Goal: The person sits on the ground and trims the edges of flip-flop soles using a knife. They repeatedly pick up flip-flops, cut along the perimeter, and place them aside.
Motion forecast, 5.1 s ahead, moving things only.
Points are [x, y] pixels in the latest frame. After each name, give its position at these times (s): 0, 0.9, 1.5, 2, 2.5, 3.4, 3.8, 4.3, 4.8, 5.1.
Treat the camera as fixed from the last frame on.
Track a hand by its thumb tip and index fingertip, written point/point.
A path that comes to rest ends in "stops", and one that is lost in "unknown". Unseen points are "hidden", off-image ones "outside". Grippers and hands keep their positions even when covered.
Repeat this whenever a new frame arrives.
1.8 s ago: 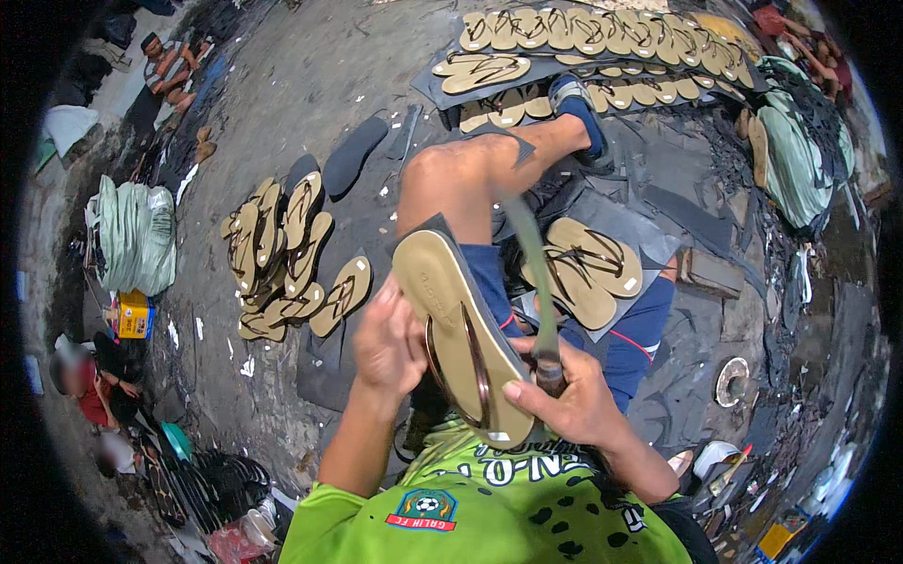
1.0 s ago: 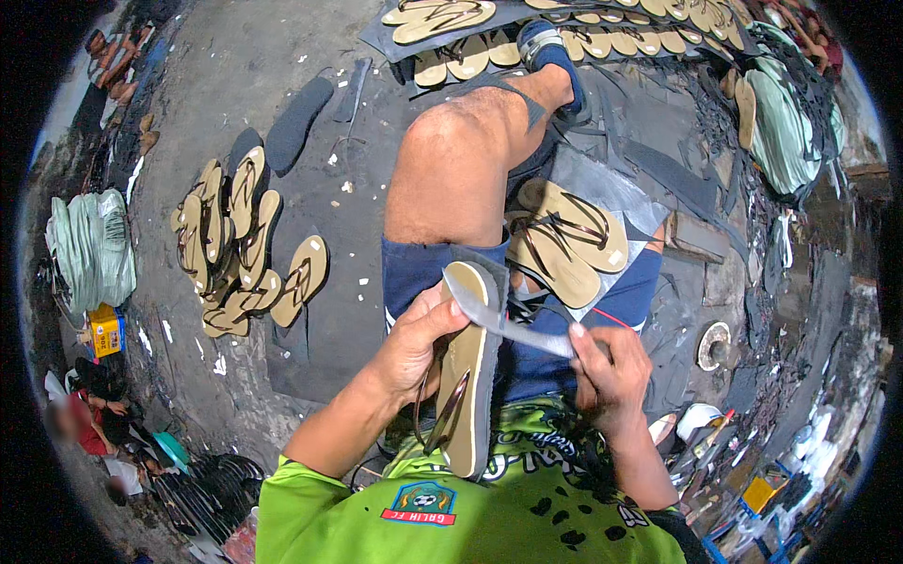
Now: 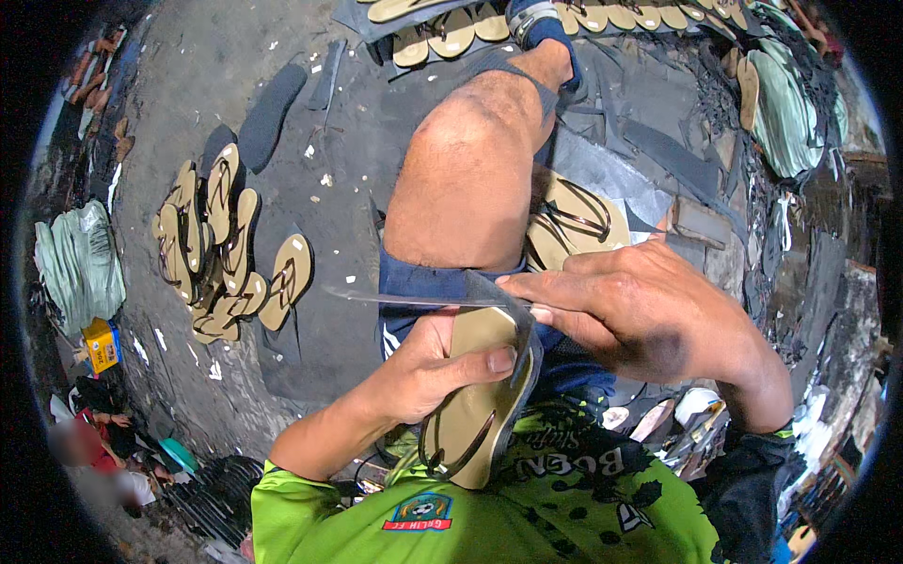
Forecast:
long curved knife: [459, 302] [567, 304] [494, 359] [522, 369] [422, 233] [504, 351] [507, 351] [470, 300] [464, 294] [589, 204]
tan flip-flop with brown straps: [477, 392] [445, 249] [416, 277] [431, 304] [405, 297] [434, 381] [449, 379] [464, 391] [469, 393] [452, 353]
left hand: [507, 361]/[528, 334] [537, 309]/[546, 281] [492, 392]/[501, 337] [472, 407]/[502, 378] [460, 408]/[484, 385] [404, 308]/[434, 288] [433, 309]/[449, 282] [474, 334]/[475, 302] [491, 337]/[487, 320] [476, 319]/[449, 280]
right hand: [570, 317]/[522, 275] [589, 361]/[613, 328] [563, 400]/[555, 354] [568, 397]/[555, 364] [494, 292]/[491, 233] [545, 400]/[550, 359] [554, 378]/[552, 351] [572, 360]/[544, 306] [569, 334]/[535, 291] [612, 252]/[577, 238]

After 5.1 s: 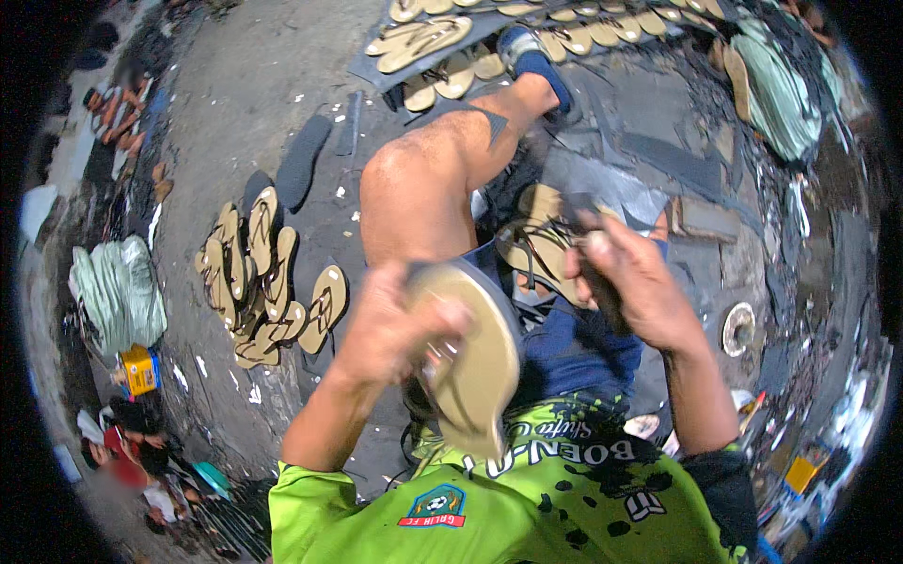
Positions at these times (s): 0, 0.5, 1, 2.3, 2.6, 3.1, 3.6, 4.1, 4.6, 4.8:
long curved knife: [567, 204] [528, 310] [521, 297] [713, 207] [636, 243] [630, 327] [548, 375] [489, 307] [420, 228] [409, 227]
tan flip-flop with brown straps: [466, 352] [416, 242] [428, 258] [224, 282] stops
tan flip-flop with brown straps: [543, 258] [543, 258] [543, 258] [543, 258] [551, 252] [456, 274] [443, 368] [455, 356] stops
tan flip-flop with brown straps: [557, 214] [557, 214] [557, 214] [557, 214] [580, 216] [529, 210] [502, 285] [516, 275] [529, 274] [530, 274]
dark gray rubber sheet: [607, 186] [607, 186] [607, 186] [607, 186] [603, 179] [597, 148] [564, 214] [578, 201] stops
left hand: [465, 301]/[449, 276] [425, 258]/[448, 243] [433, 286]/[459, 264] [442, 306]/[460, 311] [574, 256]/[579, 263] [519, 312]/[515, 290] [470, 369]/[494, 348] [500, 376]/[502, 344] [515, 382]/[518, 357] [523, 392]/[526, 374]
right hand: [592, 244]/[563, 237] [575, 366]/[574, 334] [572, 351]/[572, 308] [704, 223]/[682, 228] [606, 292]/[611, 284] [610, 387]/[590, 356] [569, 420]/[569, 405] [508, 384]/[503, 346] [512, 391]/[505, 364] [507, 383]/[503, 359]

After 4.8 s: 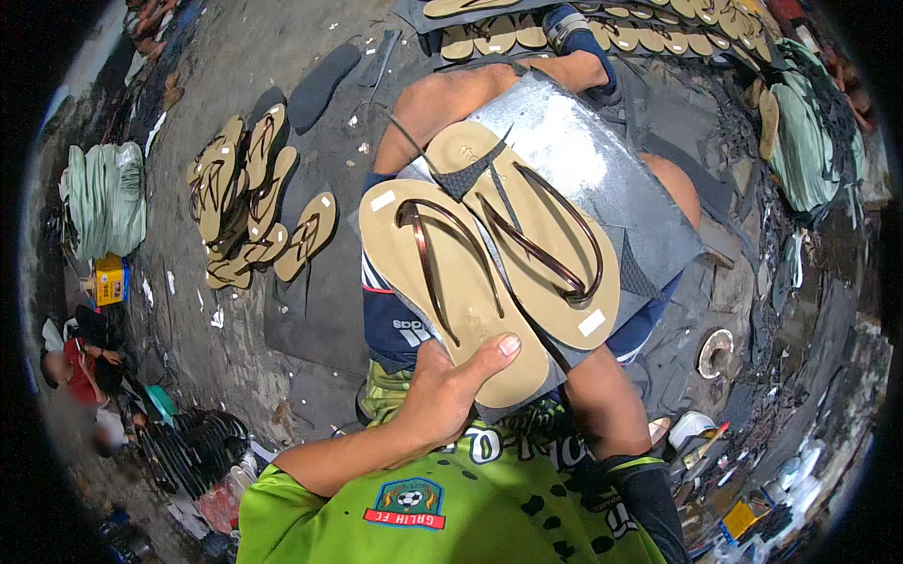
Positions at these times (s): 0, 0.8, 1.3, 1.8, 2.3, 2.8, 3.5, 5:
long curved knife: [420, 152] [533, 207] [492, 318] [492, 251] [497, 211] [556, 273] [520, 249] [453, 126]
tan flip-flop with brown straps: [451, 286] [450, 322] [428, 296] [451, 249] [495, 269] [436, 111] [497, 185] [473, 227]
tan flip-flop with brown straps: [528, 235] [560, 246] stops
dark gray rubber sheet: [593, 169] [592, 210] stops
left hand: [510, 342]/[513, 327] [375, 223]/[422, 214] [395, 209]/[434, 215] [446, 225]/[475, 221] [497, 269]/[514, 254] [404, 200]/[423, 174] [478, 254]/[489, 230] [448, 332]/[465, 314]
right hand: [491, 334]/[488, 310] [496, 301]/[492, 288] [547, 374]/[547, 334] [552, 312]/[544, 258] [541, 249]/[529, 215] [568, 330]/[584, 288] [553, 326]/[561, 276] [490, 184]/[492, 146]

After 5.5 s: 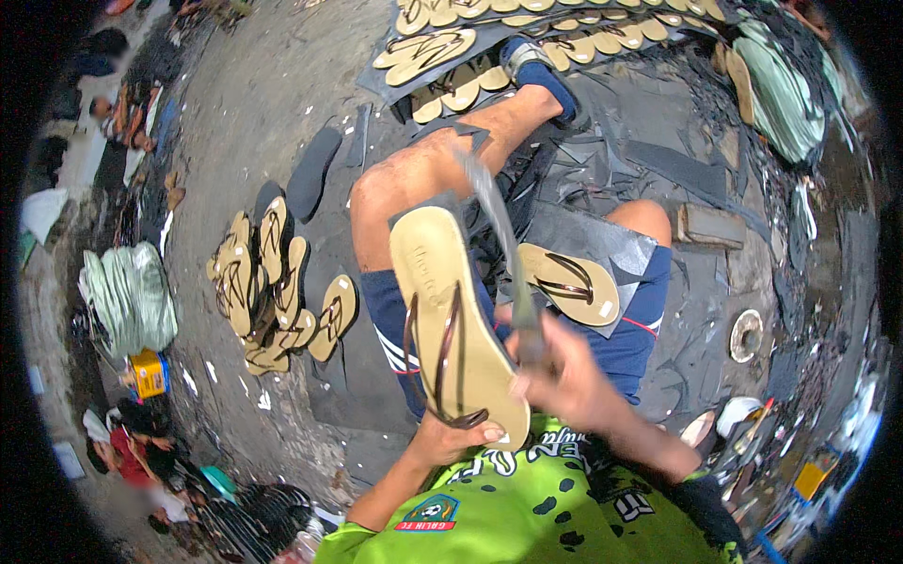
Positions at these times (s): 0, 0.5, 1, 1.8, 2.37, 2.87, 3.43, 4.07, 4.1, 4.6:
long curved knife: [514, 261] [494, 327] [494, 306] [450, 249] [565, 280] [551, 333] [516, 352] [615, 284] [618, 282] [626, 282]
tan flip-flop with brown straps: [454, 327] [443, 386] [444, 360] [460, 331] [479, 275] [479, 299] [471, 308] [282, 300] stops
tan flip-flop with brown straps: [570, 283] [570, 283] [570, 283] [570, 283] [570, 283] [570, 283] [570, 283] [563, 288] [562, 288] [470, 263]
dark gray rubber sheet: [593, 240] [593, 240] [593, 240] [593, 240] [593, 240] [593, 240] [593, 240] [589, 245] [589, 244] [529, 168]
left hand: [492, 436]/[490, 388] [427, 310]/[457, 311] [452, 303]/[482, 301] [472, 327]/[487, 289] [489, 271]/[519, 252] [490, 314]/[514, 297] [496, 361]/[511, 340] [447, 322]/[472, 315] [487, 319]/[506, 317] [461, 262]/[486, 243]
right hand: [510, 378]/[506, 318] [547, 366]/[537, 330] [554, 349]/[536, 303] [569, 277]/[527, 231] [587, 343]/[602, 312] [586, 376]/[592, 332] [581, 393]/[572, 352] [609, 322]/[617, 336] [602, 321]/[611, 336] [607, 371]/[608, 327]

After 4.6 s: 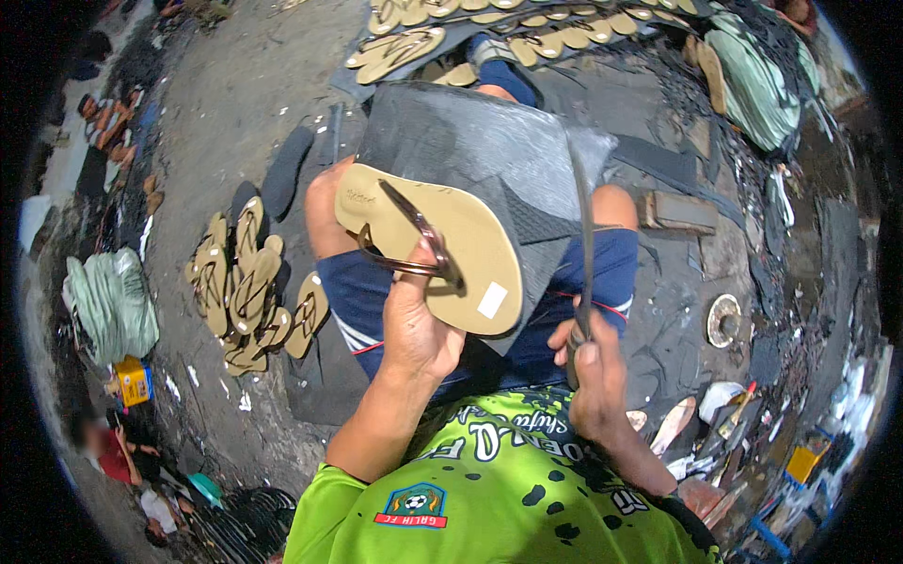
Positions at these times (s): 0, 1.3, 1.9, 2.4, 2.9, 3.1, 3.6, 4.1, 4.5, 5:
long curved knife: [587, 261] hidden [500, 287] [529, 430] [445, 325] [414, 255] [504, 196] [451, 313] [467, 310] [425, 274]
tan flip-flop with brown straps: [432, 250] [474, 361] [423, 318] [423, 362] [428, 359] [430, 359] [446, 323] [421, 365] [436, 361] [421, 343]
dark gray rubber sheet: [487, 155] [568, 214] [512, 215] stops
left hand: [418, 243]/[444, 226] [482, 433]/[493, 364] [403, 319]/[403, 275] [406, 353]/[410, 312] [420, 356]/[416, 314] [429, 360]/[422, 310] [469, 355]/[428, 283] [363, 279]/[409, 289] [395, 278]/[430, 286] [422, 293]/[454, 297]
right hand: [572, 350]/[571, 307] [525, 142]/[528, 127] [481, 379]/[488, 353] [573, 446]/[560, 420] [499, 361]/[488, 319] [472, 298]/[459, 255] [459, 305]/[477, 291] [496, 349]/[487, 309] [521, 335]/[508, 298] [510, 309]/[477, 266]

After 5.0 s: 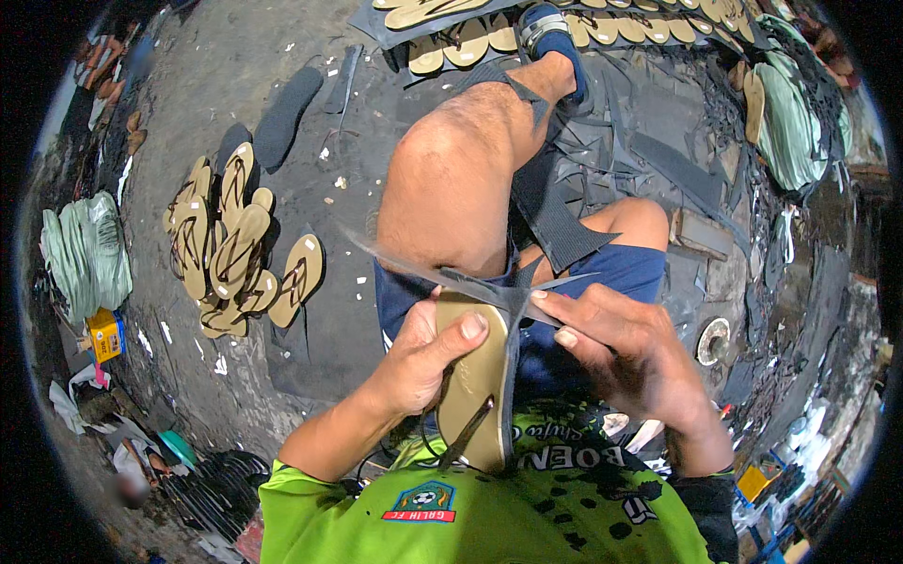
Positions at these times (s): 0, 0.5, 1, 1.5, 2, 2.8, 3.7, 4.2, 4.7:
long curved knife: [480, 292] [458, 302] [538, 276] [566, 334] [522, 341] [521, 373] [615, 180] [508, 334] [502, 321]
tan flip-flop with brown straps: [473, 378] [496, 387] [438, 269] [502, 287] [461, 287] [455, 304] [491, 310] [447, 406] [476, 399]
left hand: [481, 321]/[507, 321] [524, 342]/[535, 337] [481, 317]/[531, 289] [524, 320]/[539, 296] [496, 361]/[501, 324] [454, 376]/[485, 358] [527, 398]/[523, 371] [419, 319]/[443, 296] [466, 323]/[482, 301]
right hand: [570, 345]/[547, 297] [586, 316]/[527, 280] [583, 351]/[583, 312] [594, 371]/[620, 352] [578, 395]/[574, 353] [576, 400]/[572, 372] [545, 283]/[551, 277] [527, 387]/[538, 330] [553, 369]/[555, 331]

